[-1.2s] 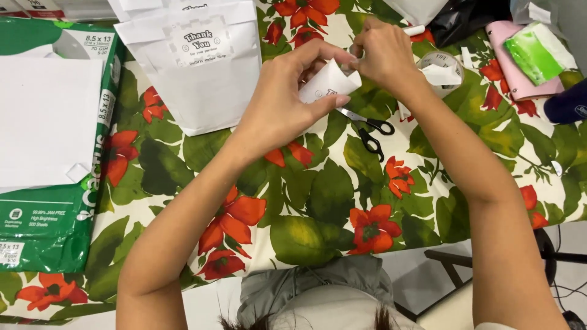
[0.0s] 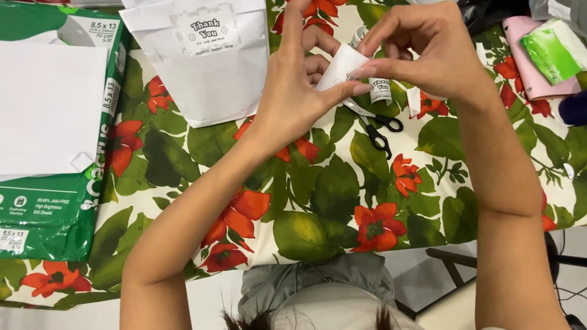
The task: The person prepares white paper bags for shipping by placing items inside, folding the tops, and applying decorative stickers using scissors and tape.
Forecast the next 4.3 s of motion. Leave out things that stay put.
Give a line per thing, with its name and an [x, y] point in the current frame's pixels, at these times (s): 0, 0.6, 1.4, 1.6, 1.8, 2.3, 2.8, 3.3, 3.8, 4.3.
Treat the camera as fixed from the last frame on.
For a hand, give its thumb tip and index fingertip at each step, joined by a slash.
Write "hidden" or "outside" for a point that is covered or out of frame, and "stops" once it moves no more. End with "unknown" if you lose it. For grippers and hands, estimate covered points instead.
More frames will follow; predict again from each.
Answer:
curled white Thank You sticker: [345, 72] [351, 44] [379, 40] stops
curled white Thank You sticker: [380, 89] [380, 89] [383, 71] [415, 47] [411, 53] [428, 23] outside outside outside [409, 17]
left hand: [372, 85]/outside [359, 75]/outside [358, 75]/[365, 48] [381, 81]/[344, 12] [377, 80]/[369, 37] [368, 66]/[362, 13] [353, 46]/outside [352, 49]/outside [348, 43]/outside [352, 43]/[332, 6]
right hand: [359, 71]/[368, 56] [354, 37]/[369, 32] [387, 71]/[393, 64] [399, 47]/[403, 47] [409, 59]/[405, 42] [384, 128]/[387, 108] [389, 137]/[389, 105] [387, 140]/[388, 113] [386, 135]/[387, 112] [386, 141]/[387, 111]

